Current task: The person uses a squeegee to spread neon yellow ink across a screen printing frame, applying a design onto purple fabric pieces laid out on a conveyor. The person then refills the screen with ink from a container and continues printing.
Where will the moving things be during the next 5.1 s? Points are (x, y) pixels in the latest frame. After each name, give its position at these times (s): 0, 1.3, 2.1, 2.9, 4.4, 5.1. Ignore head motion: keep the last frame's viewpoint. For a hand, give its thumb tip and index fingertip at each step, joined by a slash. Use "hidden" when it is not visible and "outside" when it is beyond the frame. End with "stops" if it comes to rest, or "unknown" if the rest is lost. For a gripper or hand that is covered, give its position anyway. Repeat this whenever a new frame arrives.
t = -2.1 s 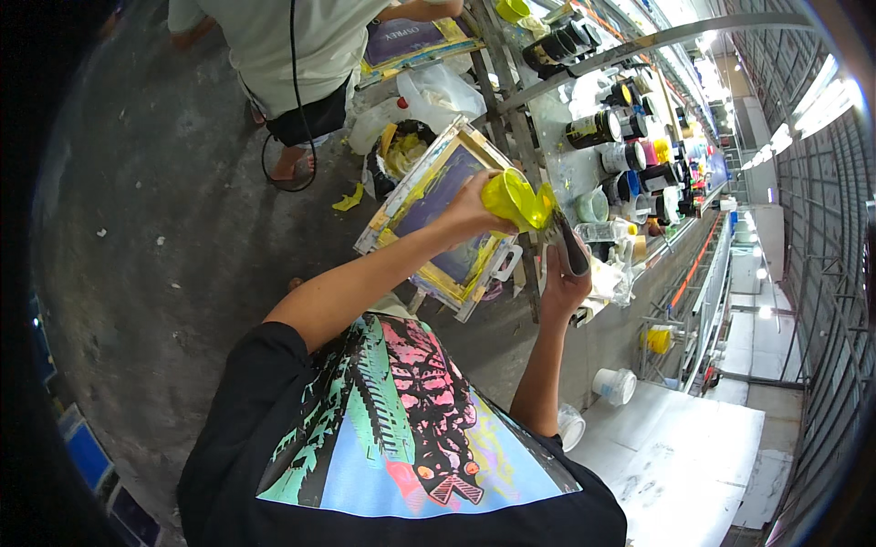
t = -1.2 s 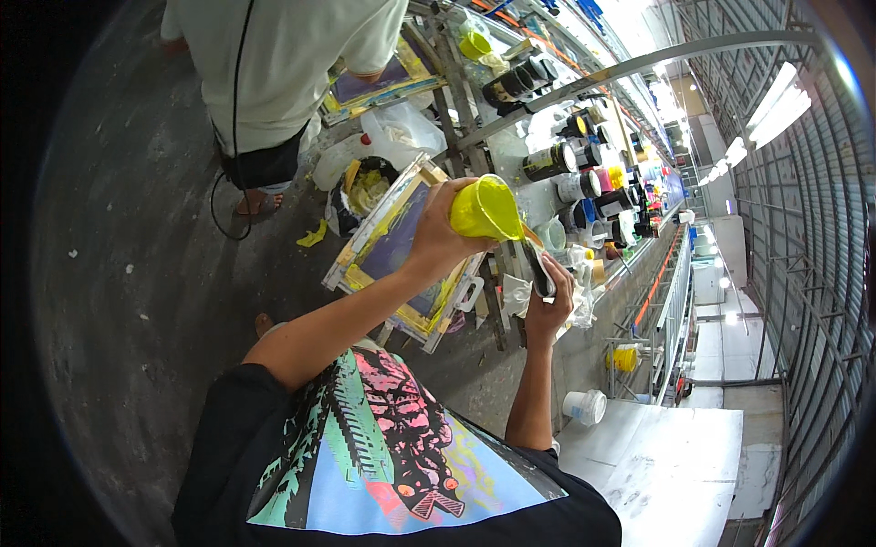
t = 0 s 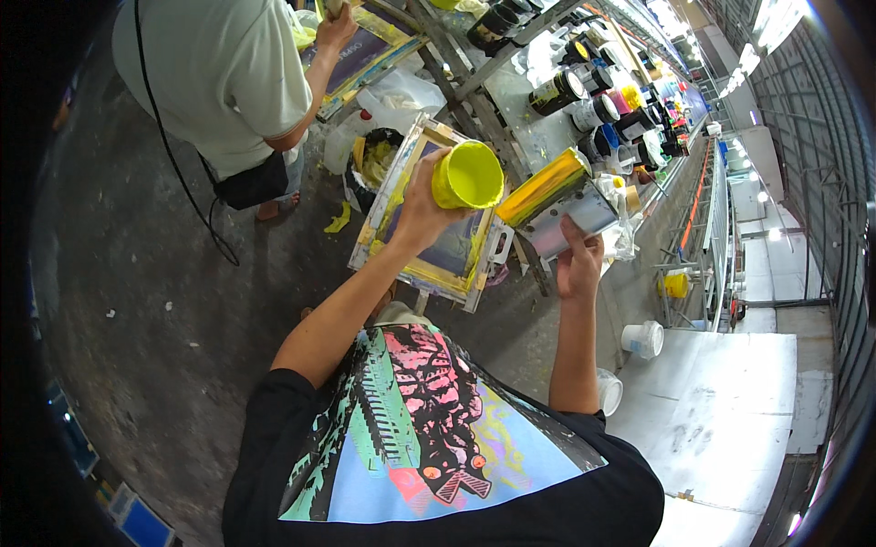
yellow ink bowl: (468, 176) (465, 181) (375, 180) (361, 201) (429, 238) (530, 272)
metal-handled squeegee: (557, 205) (516, 240) (411, 241) (457, 260) (492, 232) (572, 321)
left hand: (474, 212)/(456, 154) (465, 211)/(451, 161) (378, 219)/(351, 175) (359, 240)/(331, 198) (432, 262)/(412, 224) (522, 297)/(513, 253)
right hand: (566, 223)/(574, 209) (521, 258)/(495, 246) (424, 239)/(415, 232) (463, 272)/(451, 274) (492, 253)/(499, 240) (571, 339)/(573, 325)

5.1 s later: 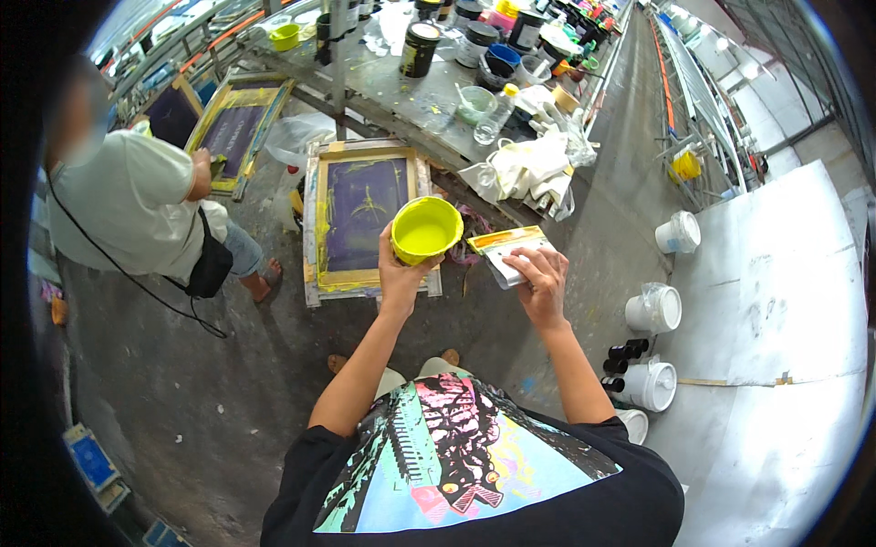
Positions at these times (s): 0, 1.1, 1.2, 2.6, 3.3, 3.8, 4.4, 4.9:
yellow ink bowl: (426, 230) (409, 127) (407, 110) (415, 85) stops
metal-handled squeegee: (512, 254) (624, 396) (632, 393) (639, 226) (629, 174) (617, 179) (624, 191) (622, 197)
left hand: (440, 257)/(406, 220) (429, 140)/(392, 132) (424, 120)/(385, 114) (586, 196)/(586, 184) (563, 178)/(555, 156) (563, 209)/(566, 183) (564, 201)/(560, 175) (534, 163)/(524, 173)
right hand: (523, 275)/(512, 259) (623, 399)/(617, 394) (633, 396)/(625, 390) (636, 240)/(630, 239) (623, 186)/(614, 181) (608, 189)/(604, 187) (617, 201)/(608, 196) (616, 207)/(608, 204)

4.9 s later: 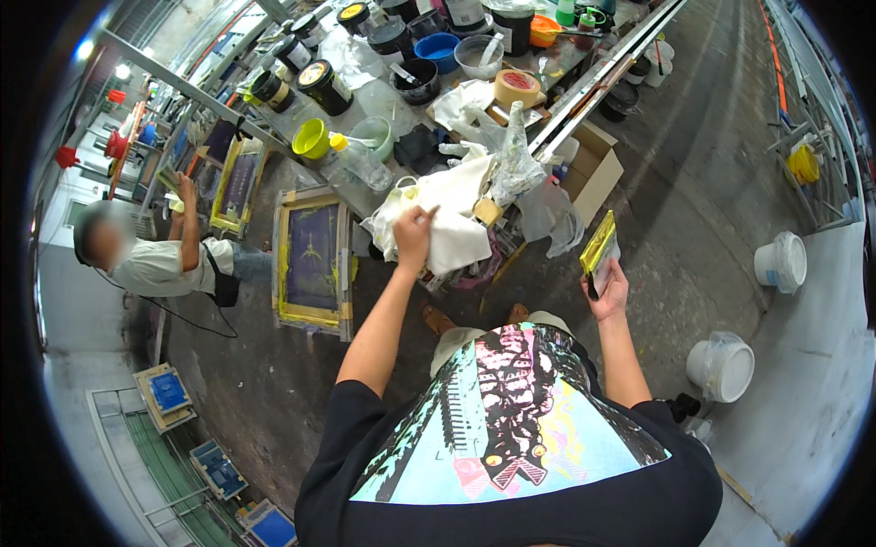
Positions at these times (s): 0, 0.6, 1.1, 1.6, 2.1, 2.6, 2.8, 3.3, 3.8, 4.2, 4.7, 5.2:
metal-handled squeegee: (600, 253) (605, 265) (607, 269) (539, 248) (458, 248) stops
pile of white rags: (435, 216) (423, 204) (414, 182) stops
clear plastic glove: (515, 161) (515, 161) (515, 161) (495, 145) (490, 153) (516, 138) (567, 150) (565, 174) (598, 184) (590, 184) (601, 186) (593, 191)
left hand: (437, 209)/(427, 222) (467, 212)/(461, 209) (485, 180)/(472, 173) (477, 141)/(482, 150) (475, 160)/(482, 166) (512, 182)/(517, 170) (563, 234)/(558, 194) (582, 307)/(589, 246) (593, 296)/(604, 258) (587, 276)/(606, 258) (593, 282)/(616, 265) (574, 323)/(601, 285)
right hand: (616, 256)/(603, 251) (618, 268)/(606, 260) (620, 274)/(608, 262) (562, 255)/(554, 244) (472, 251)/(479, 244) (542, 222)/(541, 208) (574, 198)/(570, 180) (602, 212)/(592, 190) (617, 211)/(603, 195) (622, 172)/(580, 137) (656, 156)/(610, 107) (660, 152)/(597, 102)

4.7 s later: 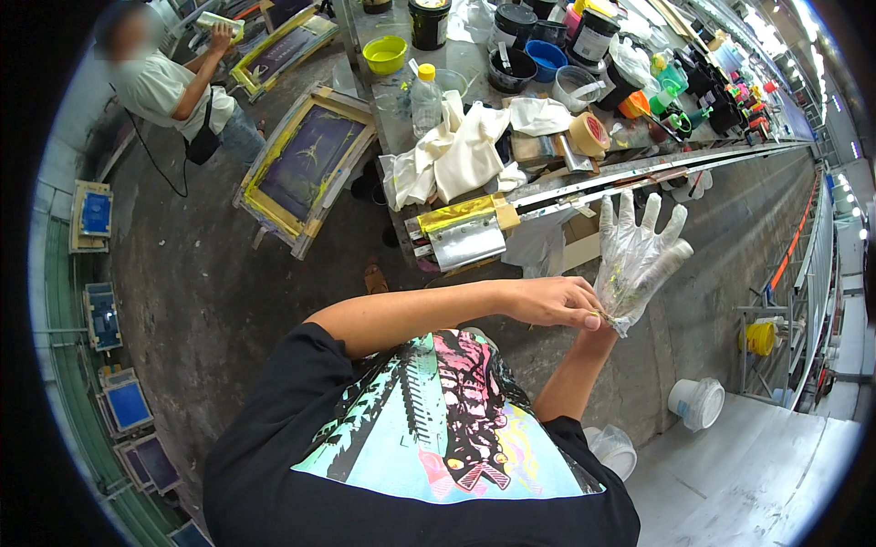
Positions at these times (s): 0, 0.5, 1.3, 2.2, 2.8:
clear plastic glove: (638, 260) (631, 260) (613, 327) (561, 222) (393, 223)
white cloth rag: hidden hidden (436, 144) (460, 122) (311, 179)
left hand: (594, 330)/(605, 326) (561, 355)/(587, 335) (425, 142)/(421, 129) (419, 123)/(426, 87) (298, 206)/(272, 137)
right hand: (691, 265)/(677, 207) (690, 263)/(671, 197) (660, 302)/(644, 274) (517, 193)/(535, 148) (326, 196)/(319, 178)

